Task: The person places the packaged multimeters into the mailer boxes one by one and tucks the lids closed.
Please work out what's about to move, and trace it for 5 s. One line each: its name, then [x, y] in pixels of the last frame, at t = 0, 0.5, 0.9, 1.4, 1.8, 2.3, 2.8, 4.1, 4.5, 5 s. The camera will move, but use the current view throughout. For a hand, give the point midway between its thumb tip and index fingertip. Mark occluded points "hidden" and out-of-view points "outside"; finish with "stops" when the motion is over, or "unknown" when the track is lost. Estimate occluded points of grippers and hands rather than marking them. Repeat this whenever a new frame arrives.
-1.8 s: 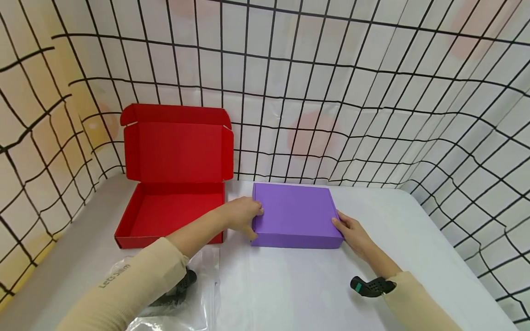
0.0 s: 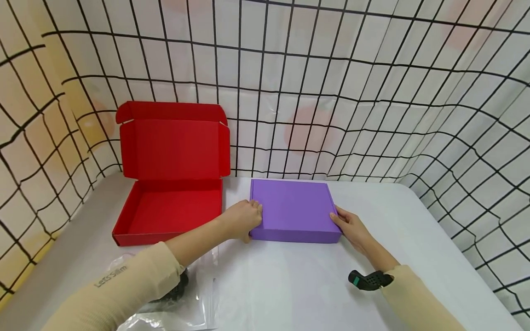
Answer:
multimeter in clear plastic bag: [172, 291] [172, 291] [172, 291] [172, 291] [172, 291] [172, 291] [172, 291] [140, 280] stops
left hand: [258, 224] [260, 222] [259, 223] [258, 218] [250, 205] [228, 221] [189, 232] [168, 283] stops
right hand: [335, 209] [335, 208] [335, 209] [338, 203] [328, 184] [267, 185] [229, 192] [224, 210] stops

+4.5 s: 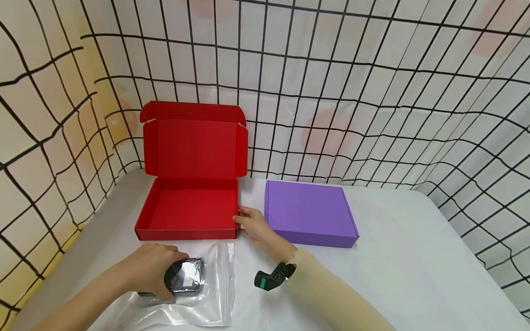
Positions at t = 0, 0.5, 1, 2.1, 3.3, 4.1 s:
multimeter in clear plastic bag: [175, 278] [174, 277] [175, 276] [173, 260] [192, 196] [197, 190]
left hand: [187, 281] [188, 280] [188, 278] [185, 258] [197, 197] [201, 193]

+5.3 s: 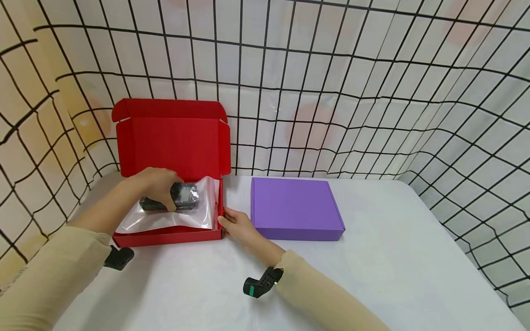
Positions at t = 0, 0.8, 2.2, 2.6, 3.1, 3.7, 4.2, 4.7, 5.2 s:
red mailer box: [174, 170] [174, 170] [174, 170] [174, 170] [174, 170] [174, 170] [174, 170] [174, 170] [169, 181]
left hand: [184, 200] [188, 206] [186, 208] [186, 208] [186, 208] [181, 198] [142, 179] [124, 169] [123, 161]
right hand: [223, 212] [224, 212] [224, 212] [224, 211] [224, 212] [224, 211] [225, 201] [230, 190] [232, 172]

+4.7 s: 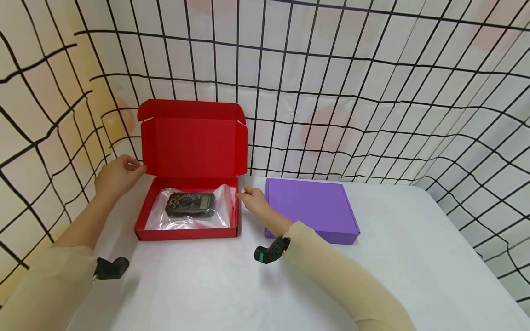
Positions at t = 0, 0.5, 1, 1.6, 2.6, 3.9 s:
red mailer box: [193, 178] [192, 177] [192, 178] [191, 178] [187, 182] [185, 191]
left hand: [146, 167] [145, 159] [156, 154] [158, 155] [148, 161] [133, 168]
right hand: [245, 190] [247, 172] [248, 164] [249, 164] [246, 171] [247, 178]

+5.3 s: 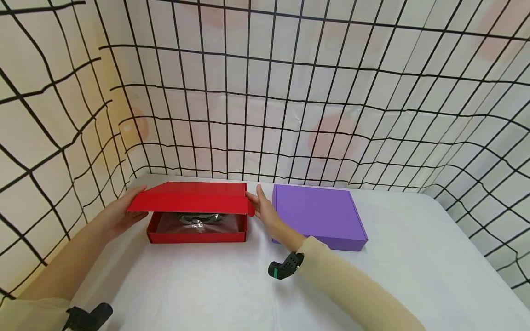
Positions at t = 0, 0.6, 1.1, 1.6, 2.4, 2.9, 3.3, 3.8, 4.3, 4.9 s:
left hand: [154, 188] [157, 196] [157, 202] [156, 209] [157, 221] [152, 231] [150, 231] [150, 229] [152, 234] [152, 239]
right hand: [254, 189] [248, 198] [247, 202] [246, 207] [249, 213] [247, 226] [246, 238] stops

